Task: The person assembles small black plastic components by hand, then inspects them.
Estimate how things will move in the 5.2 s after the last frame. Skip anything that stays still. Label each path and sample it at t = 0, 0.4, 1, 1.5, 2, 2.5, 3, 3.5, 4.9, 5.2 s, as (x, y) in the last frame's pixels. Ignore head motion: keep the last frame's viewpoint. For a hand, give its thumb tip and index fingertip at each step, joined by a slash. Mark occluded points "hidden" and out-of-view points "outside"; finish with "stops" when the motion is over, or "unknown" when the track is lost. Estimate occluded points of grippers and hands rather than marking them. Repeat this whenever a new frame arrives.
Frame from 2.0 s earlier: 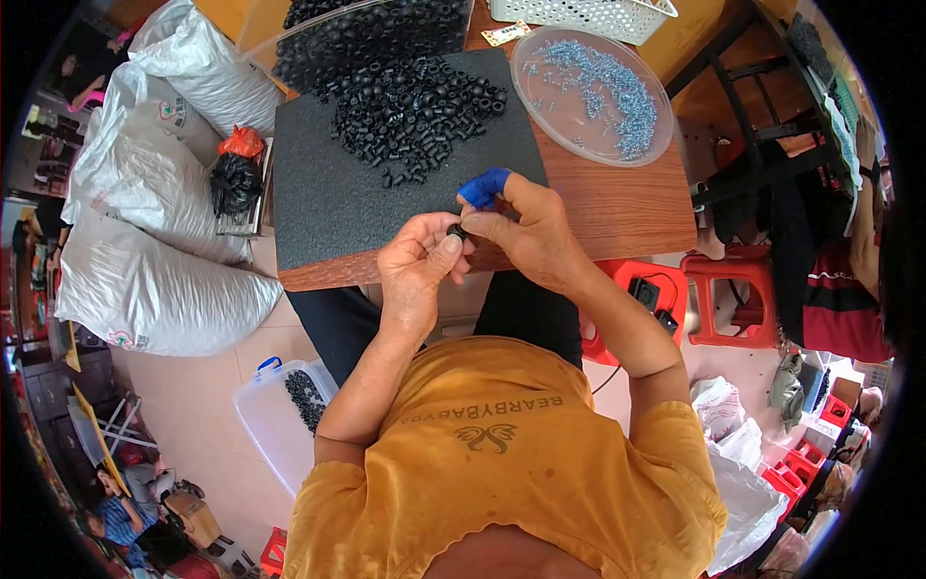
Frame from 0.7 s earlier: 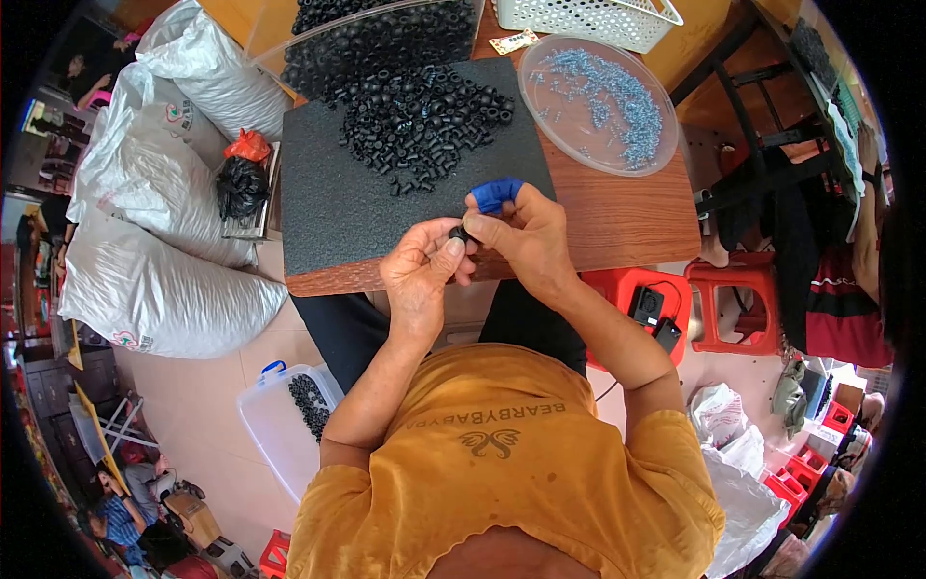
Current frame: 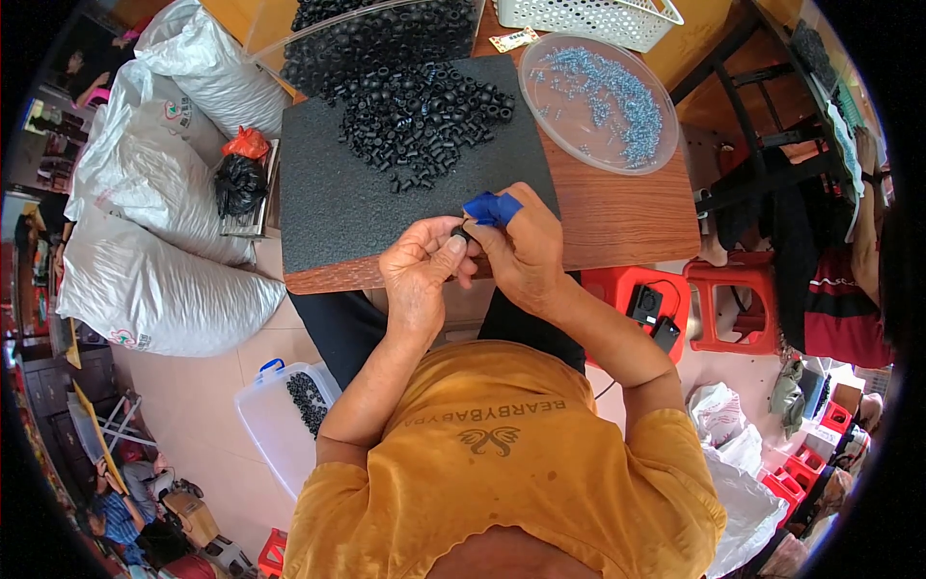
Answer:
small black plastic component: (460, 233) (470, 236) (467, 230) (469, 235) (471, 233) (471, 235) (479, 223) stops
left hand: (460, 235)/(463, 223) (465, 236)/(469, 229) (455, 229)/(457, 225) (463, 230)/(464, 229) (459, 226)/(467, 226) (457, 229)/(473, 231) (467, 222)/(476, 219) (470, 225)/(477, 214) (476, 229)/(483, 226) (475, 225)/(483, 223)
right hand: (476, 231)/(482, 218) (482, 233)/(480, 225) (462, 254)/(480, 235) (469, 249)/(490, 246) (467, 247)/(493, 241) (470, 249)/(493, 242) (475, 241)/(498, 230) (481, 242)/(504, 236) (496, 253)/(509, 244) (489, 254)/(501, 241)

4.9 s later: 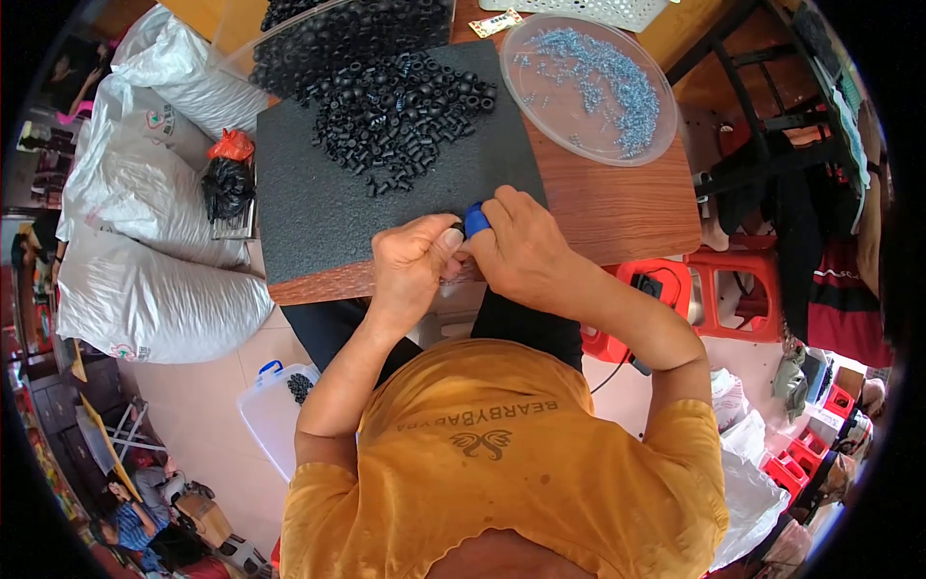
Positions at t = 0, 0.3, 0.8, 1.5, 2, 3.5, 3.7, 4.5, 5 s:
small black plastic component: (459, 229) (459, 223) (455, 223) (463, 229) (457, 229) (454, 238) (453, 240) (463, 247) (471, 246)
right hand: (482, 255)/(494, 246) (475, 255)/(487, 242) (474, 251)/(486, 239) (473, 227)/(483, 218) (471, 219)/(473, 215) (470, 243)/(467, 230) (470, 239)/(471, 236) (479, 255)/(480, 236) (484, 255)/(480, 241)

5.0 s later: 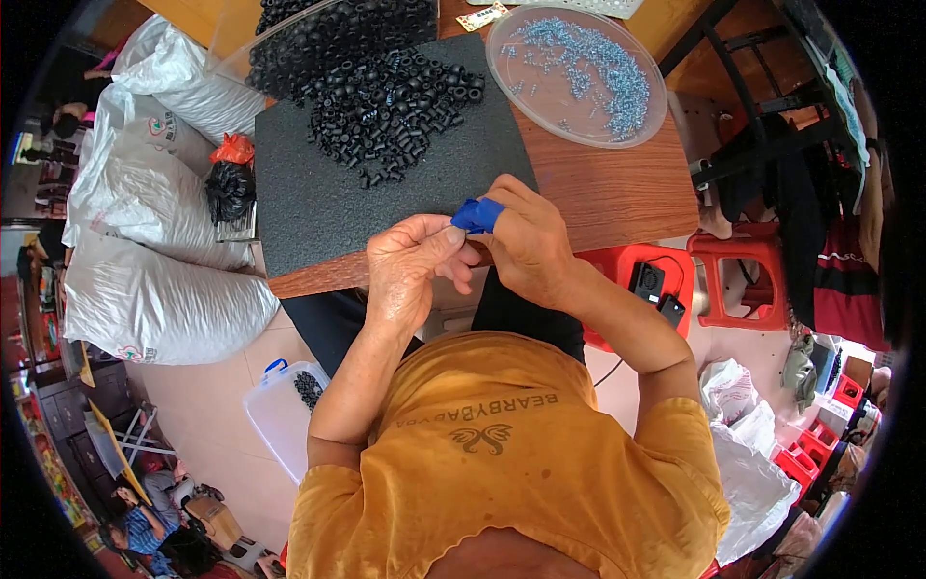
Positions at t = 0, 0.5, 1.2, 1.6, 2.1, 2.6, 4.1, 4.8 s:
small black plastic component: (462, 232) (459, 219) (455, 221) (450, 224) (450, 221) (447, 209) (439, 223) (432, 228)
left hand: (454, 229)/(461, 230) (446, 214)/(450, 214) (438, 212)/(449, 216) (438, 217)/(455, 232) (444, 215)/(461, 222) (440, 207)/(447, 199) (442, 230)/(440, 207) (441, 235)/(440, 218)
right hand: (475, 240)/(470, 225) (451, 245)/(470, 230) (451, 238)/(473, 227) (450, 241)/(473, 232) (453, 241)/(478, 231) (453, 225)/(473, 218) (454, 211)/(456, 207) (447, 224)/(454, 217)

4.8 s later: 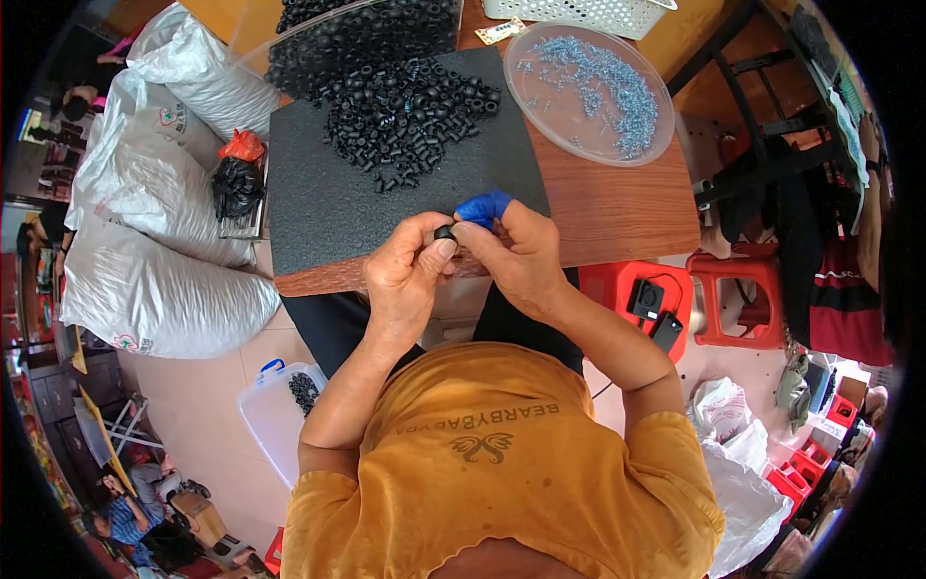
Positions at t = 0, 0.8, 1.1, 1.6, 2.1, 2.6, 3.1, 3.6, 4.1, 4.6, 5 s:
small black plastic component: (444, 234) (454, 239) (461, 240) (467, 235) (467, 237) (464, 238) (462, 244) (459, 241) (469, 252) (470, 244) (477, 221)
left hand: (452, 242)/(452, 226) (458, 245)/(460, 229) (463, 243)/(463, 233) (458, 232)/(463, 231) (459, 230)/(462, 232) (450, 231)/(464, 235) (453, 241)/(472, 241) (446, 232)/(460, 238) (459, 245)/(469, 248) (462, 232)/(473, 243) (453, 213)/(475, 235)
right hand: (460, 231)/(466, 225) (475, 240)/(473, 234) (477, 248)/(481, 243) (459, 265)/(478, 245) (461, 258)/(483, 254) (464, 252)/(486, 245) (461, 263)/(488, 256) (456, 261)/(485, 251) (467, 271)/(495, 259) (466, 261)/(493, 255) (471, 231)/(503, 236)

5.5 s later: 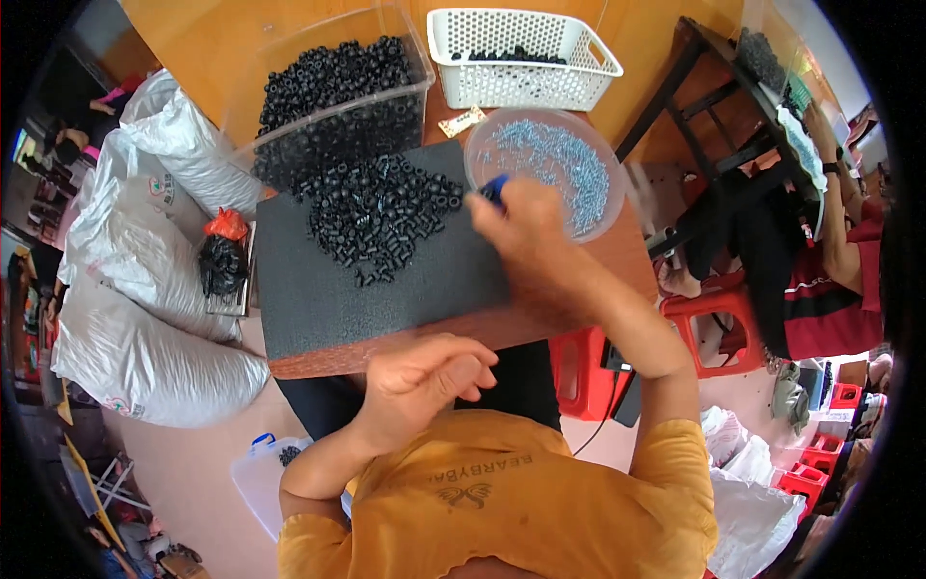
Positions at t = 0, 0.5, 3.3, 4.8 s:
left hand: (470, 362)/(485, 357) (646, 485)/(652, 454) (352, 312)/(349, 299) (384, 235)/(393, 225)
right hand: (471, 205)/(502, 211) (534, 31)/(557, 32) unknown

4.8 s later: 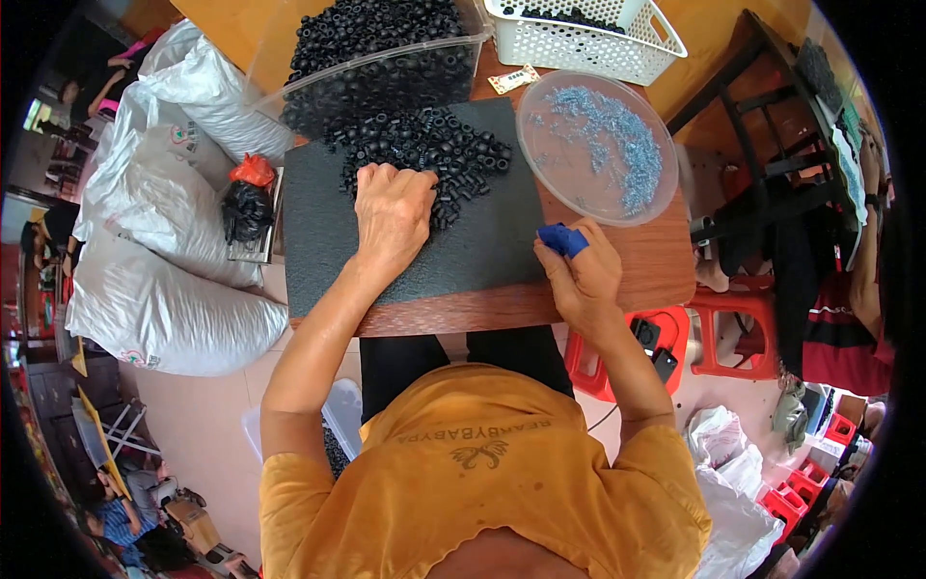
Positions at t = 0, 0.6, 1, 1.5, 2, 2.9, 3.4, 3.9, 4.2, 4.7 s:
small black plastic component: hidden hidden hidden hidden hidden (464, 233) (456, 256) (467, 262) stops
left hand: (424, 193)/(434, 183) (444, 190)/(459, 184) (689, 472)/(693, 451) (461, 258)/(464, 245) (451, 182)/(446, 171) (459, 242)/(473, 213) (465, 261)/(461, 249) (471, 267)/(469, 251) stops
right hand: (542, 252)/(548, 239) (557, 263)/(564, 254) (570, 238)/(575, 230) (565, 157)/(573, 150) (551, 192)/(565, 191) (479, 232)/(477, 229) (471, 257)/(472, 258) (563, 160)/(565, 155) (559, 166)/(559, 158) (549, 183)/(558, 171)

